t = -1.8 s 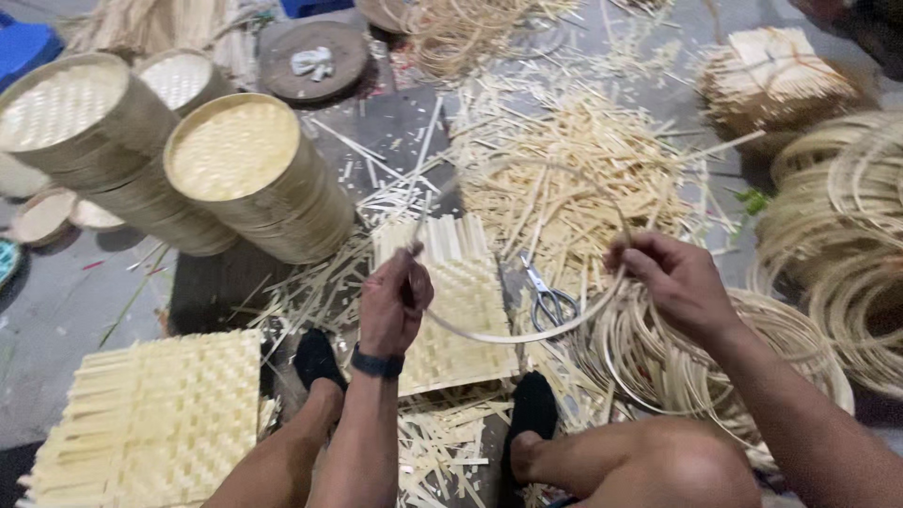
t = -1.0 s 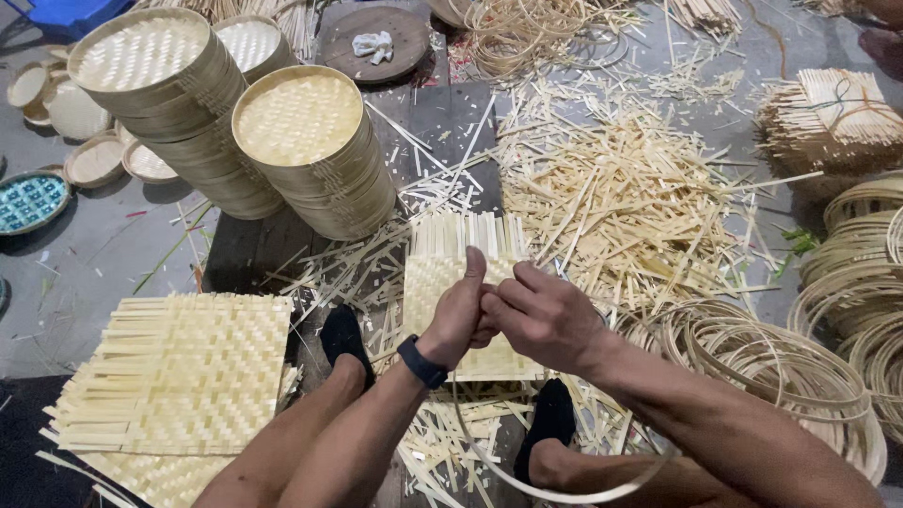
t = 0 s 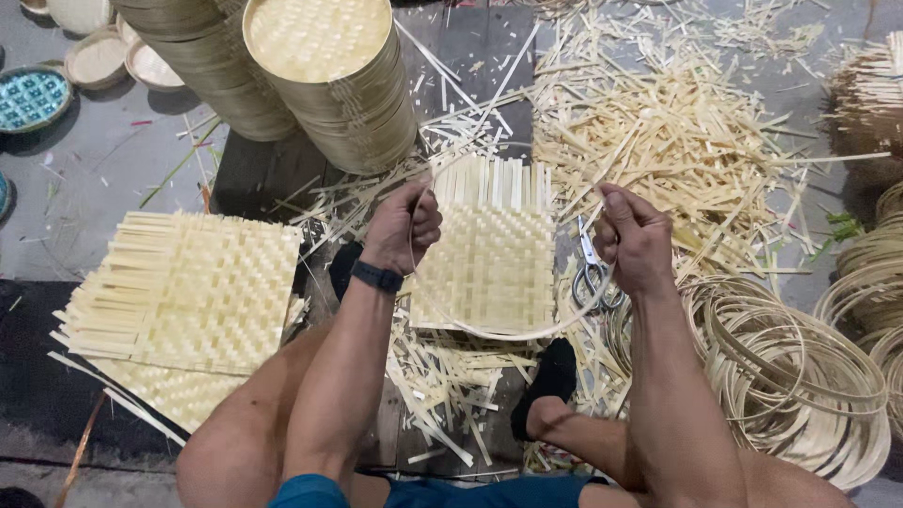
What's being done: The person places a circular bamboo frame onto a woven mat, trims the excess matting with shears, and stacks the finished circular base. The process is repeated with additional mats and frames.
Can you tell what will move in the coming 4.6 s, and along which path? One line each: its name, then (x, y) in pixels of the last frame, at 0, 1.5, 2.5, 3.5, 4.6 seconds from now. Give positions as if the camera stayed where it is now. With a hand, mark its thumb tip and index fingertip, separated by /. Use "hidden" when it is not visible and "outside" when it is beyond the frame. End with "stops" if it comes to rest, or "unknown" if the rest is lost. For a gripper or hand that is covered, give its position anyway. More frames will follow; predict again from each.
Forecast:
thin circular bamboo frame: (508, 241) (495, 224) (490, 252) (482, 282) (489, 278)
left hand: (423, 177)/(424, 200) (412, 203)/(422, 220) (432, 254)/(426, 247) (424, 277)/(416, 273) (478, 218)/(475, 219)
right hand: (612, 196)/(597, 189) (573, 231)/(578, 216) (550, 255)/(555, 253) (538, 277)/(543, 276) (475, 342)/(464, 287)

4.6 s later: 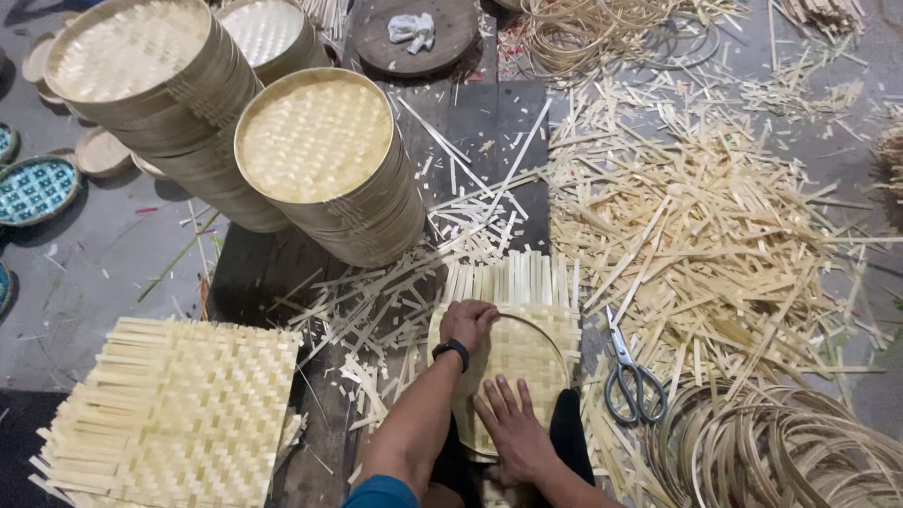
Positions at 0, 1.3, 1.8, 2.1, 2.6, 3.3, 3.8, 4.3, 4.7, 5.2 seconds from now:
thin circular bamboo frame: (508, 384) (506, 375) (492, 380) (488, 391) (508, 409) (496, 390) (467, 380) (485, 380) (501, 345) (497, 384)
woven bamboo mat: (508, 370) (498, 360) (488, 374) (486, 386) (504, 408) (485, 388) (462, 371) (481, 374) (493, 342) (492, 407)
left hand: (495, 312)/(492, 311) (489, 310)/(491, 312) (483, 314)/(478, 321) (486, 319)/(475, 325) (475, 325)/(468, 310) (435, 352)/(429, 364) (415, 377)/(403, 369) (411, 366)/(413, 362) (393, 344)/(409, 343) (408, 359)/(420, 364)
right hand: (492, 466)/(479, 396) (494, 354)/(500, 338) (519, 318)/(521, 318) (528, 328)/(527, 345) (478, 320)/(482, 338) (478, 316)/(489, 317) (589, 366)/(592, 346) (560, 405)/(568, 394) (584, 362)/(579, 364) (537, 386)/(577, 354)

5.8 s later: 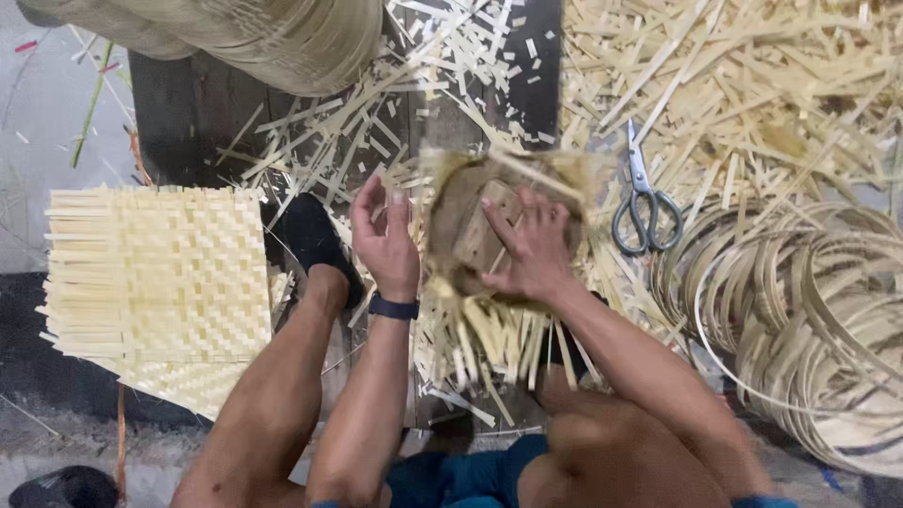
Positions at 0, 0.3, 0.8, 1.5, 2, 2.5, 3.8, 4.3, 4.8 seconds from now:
thin circular bamboo frame: (502, 227) (499, 226) (489, 232) (503, 235) (501, 238) (498, 241) (500, 248) (497, 240) (486, 233)
woven bamboo mat: (502, 246) (500, 243) (478, 236) (490, 236) (490, 239) (489, 235) (496, 235) (492, 226) (487, 221)
round wooden mold: (501, 227) (497, 226) (490, 231) (503, 232) (502, 237) (499, 241) (503, 248) (497, 237) (484, 231)
metal shears: (642, 195) (642, 195) (620, 206) (605, 222) (600, 223) (562, 205) (564, 207) (565, 198) (564, 192)
left hand: (398, 197)/(379, 179) (478, 224)/(432, 205) (514, 266)/(474, 196) (535, 270)/(502, 194) (524, 282)/(514, 200) (503, 291)/(520, 214) (529, 283)/(484, 205) (520, 266)/(471, 192) (505, 270)/(487, 193)
right hand: (477, 279)/(482, 197) (544, 201)/(564, 179) (609, 247)/(621, 234) (600, 243)/(623, 231) (595, 236)/(614, 223) (573, 224)/(597, 211) (580, 231)/(601, 225) (581, 205)/(591, 185) (579, 205)/(593, 204)

